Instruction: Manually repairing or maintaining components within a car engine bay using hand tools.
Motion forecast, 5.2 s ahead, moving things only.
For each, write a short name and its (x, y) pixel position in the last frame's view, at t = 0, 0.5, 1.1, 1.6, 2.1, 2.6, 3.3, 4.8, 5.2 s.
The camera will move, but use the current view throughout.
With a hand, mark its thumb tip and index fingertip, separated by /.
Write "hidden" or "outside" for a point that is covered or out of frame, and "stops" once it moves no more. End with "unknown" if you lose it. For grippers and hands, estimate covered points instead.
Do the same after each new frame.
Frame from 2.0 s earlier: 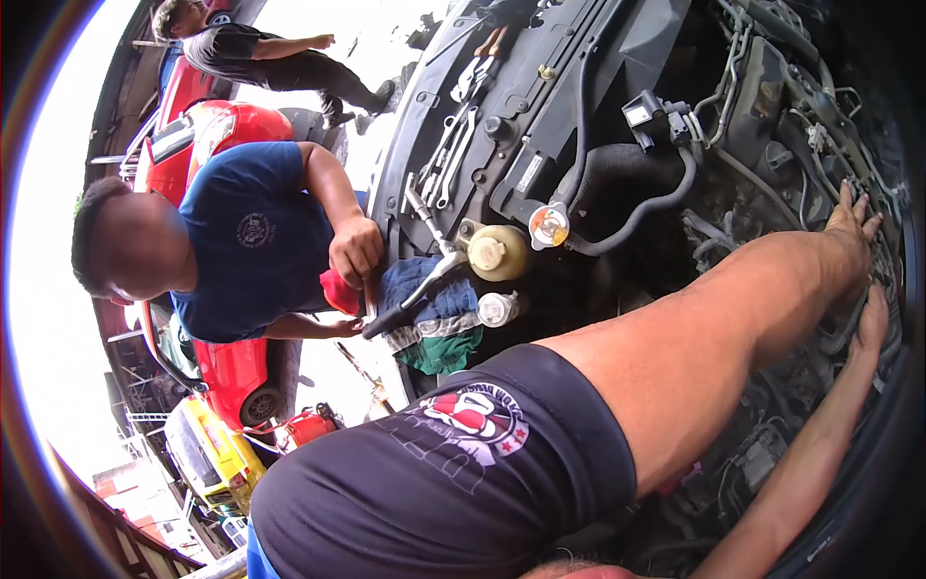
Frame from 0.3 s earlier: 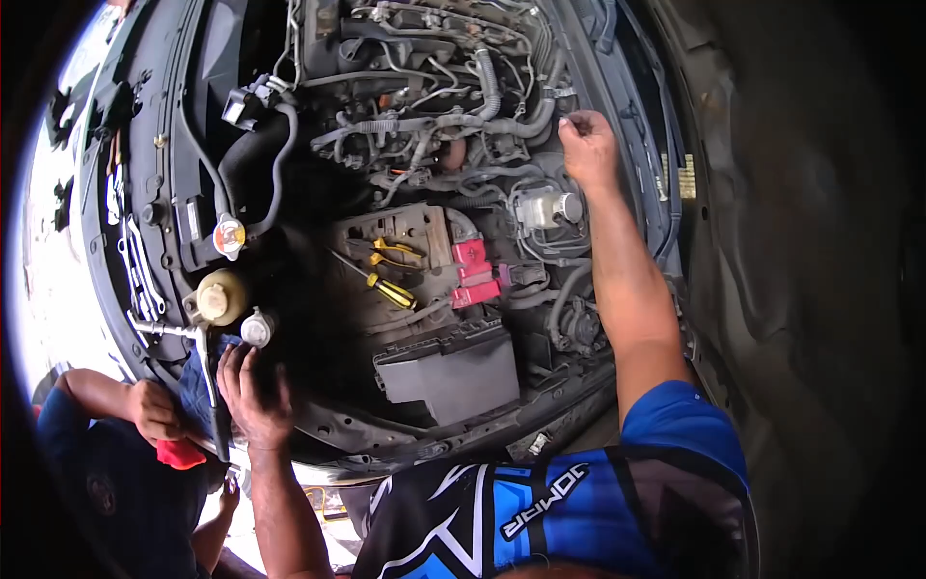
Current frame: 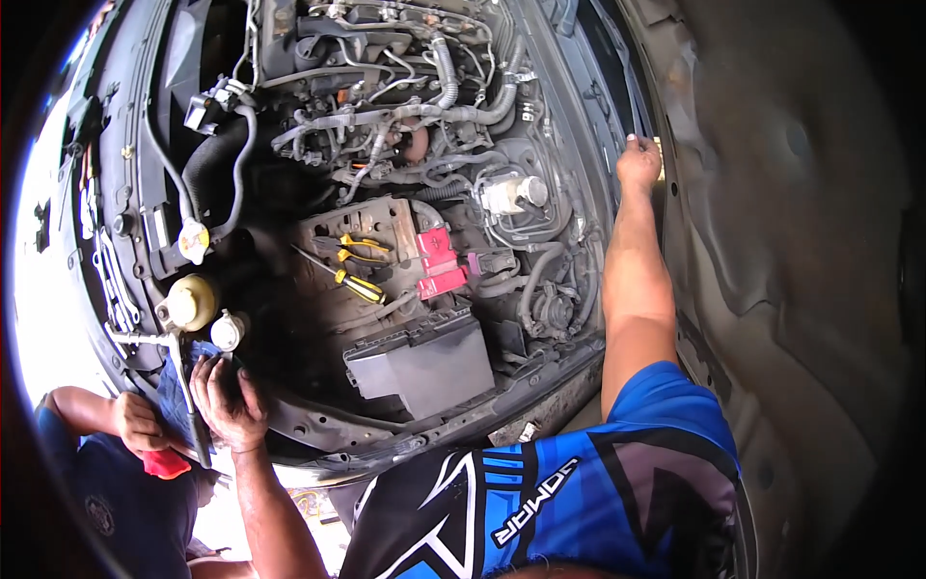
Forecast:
ratchet wrench with black grip: (187, 395) (187, 395) (187, 395) (187, 395) (187, 395) (187, 395) (187, 395) (230, 393) (160, 355)
chrome socket with extension bar: (139, 339) (139, 339) (139, 339) (139, 339) (139, 339) (139, 339) (139, 339) (198, 323) (313, 206)
left hand: (237, 371)/(221, 360) (234, 371)/(221, 360) (233, 372)/(220, 361) (233, 375)/(221, 364) (233, 372)/(220, 361) (234, 374)/(221, 362) (239, 370)/(223, 359) (231, 384)/(208, 371) (169, 350)/(154, 339)
right hand: (632, 134)/(635, 138) (633, 153)/(632, 151) (603, 134)/(614, 125) (597, 100)/(610, 106) (601, 172)/(614, 165) (578, 178)/(598, 160) (356, 237)/(361, 212) (192, 325)/(196, 342) (310, 204)/(302, 217)

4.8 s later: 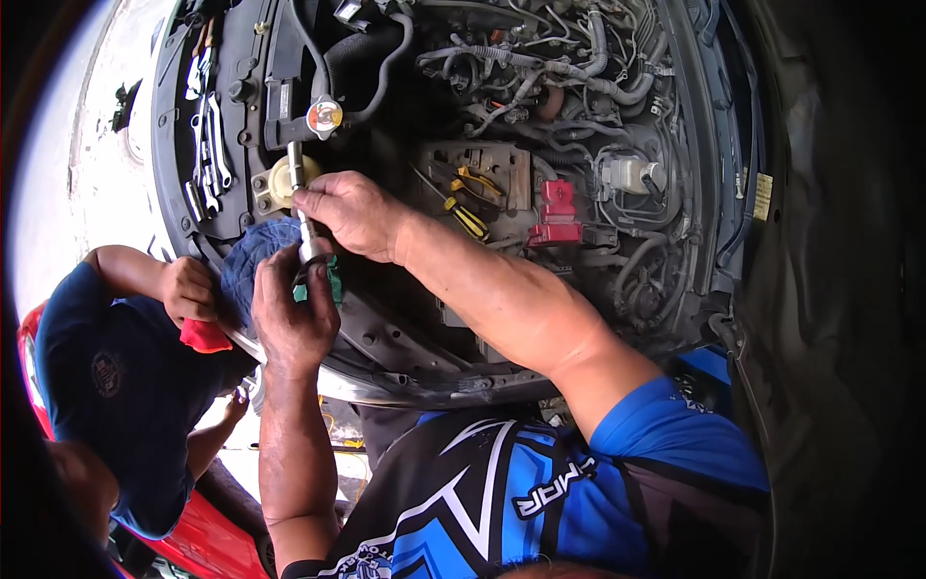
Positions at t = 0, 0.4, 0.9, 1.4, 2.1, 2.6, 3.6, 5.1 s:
ratchet wrench with black grip: (314, 275) (242, 224) (228, 209) (220, 250) stops
chrome socket with extension bar: (301, 198) (453, 121) (494, 90) (500, 92) stops
left hand: (318, 267)/(298, 247) (254, 222)/(239, 209) (270, 202)/(213, 193) (313, 249)/(275, 232) (318, 254)/(293, 236) unknown
right hand: (294, 198)/(291, 217) (450, 119)/(437, 130) (490, 94)/(484, 100) (497, 93)/(490, 96) (492, 107)/(490, 106) (493, 104)/(492, 109) (492, 103)/(494, 108) (498, 109)/(495, 112)

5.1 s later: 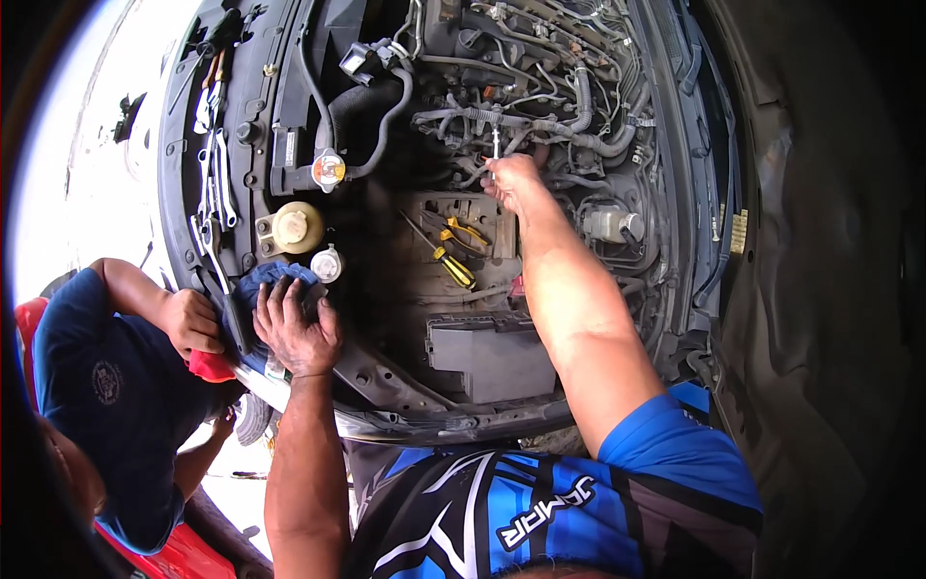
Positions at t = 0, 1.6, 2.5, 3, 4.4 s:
chrome socket with extension bar: (495, 149) (495, 151) (490, 151) (489, 146) (638, 193)
right hand: (488, 161)/(485, 164) (487, 159)/(489, 163) (481, 156)/(482, 165) (482, 148)/(485, 149) (657, 146)/(649, 147)

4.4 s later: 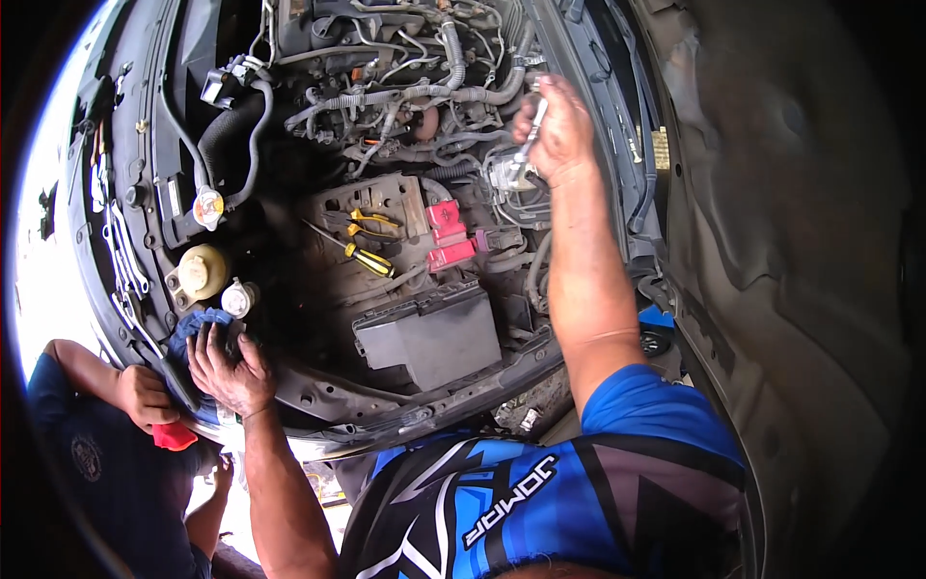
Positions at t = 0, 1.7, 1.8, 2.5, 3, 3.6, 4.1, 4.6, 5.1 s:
chrome socket with extension bar: (532, 133) (628, 194) (627, 196) (546, 173) (454, 168) (469, 134) stops
right hand: (542, 79)/(534, 82) (628, 150)/(629, 163) (625, 152)/(625, 164) (521, 157)/(517, 148) (448, 164)/(448, 170) (467, 122)/(464, 121) (474, 110)/(471, 109) (478, 114)/(475, 114) (485, 109)/(473, 106)

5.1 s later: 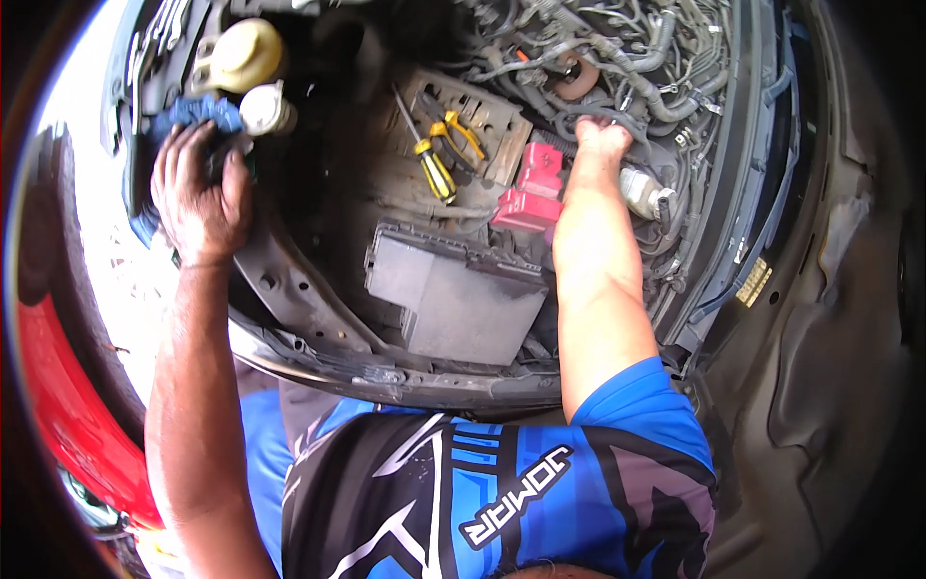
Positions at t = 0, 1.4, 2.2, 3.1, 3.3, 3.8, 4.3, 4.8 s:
right hand: (631, 113)/(621, 103) (598, 131)/(597, 127) (612, 127)/(616, 125) (624, 125)/(619, 118) (621, 124)/(615, 123) (621, 120)/(620, 118) (612, 122)/(612, 119) (614, 125)/(613, 120)

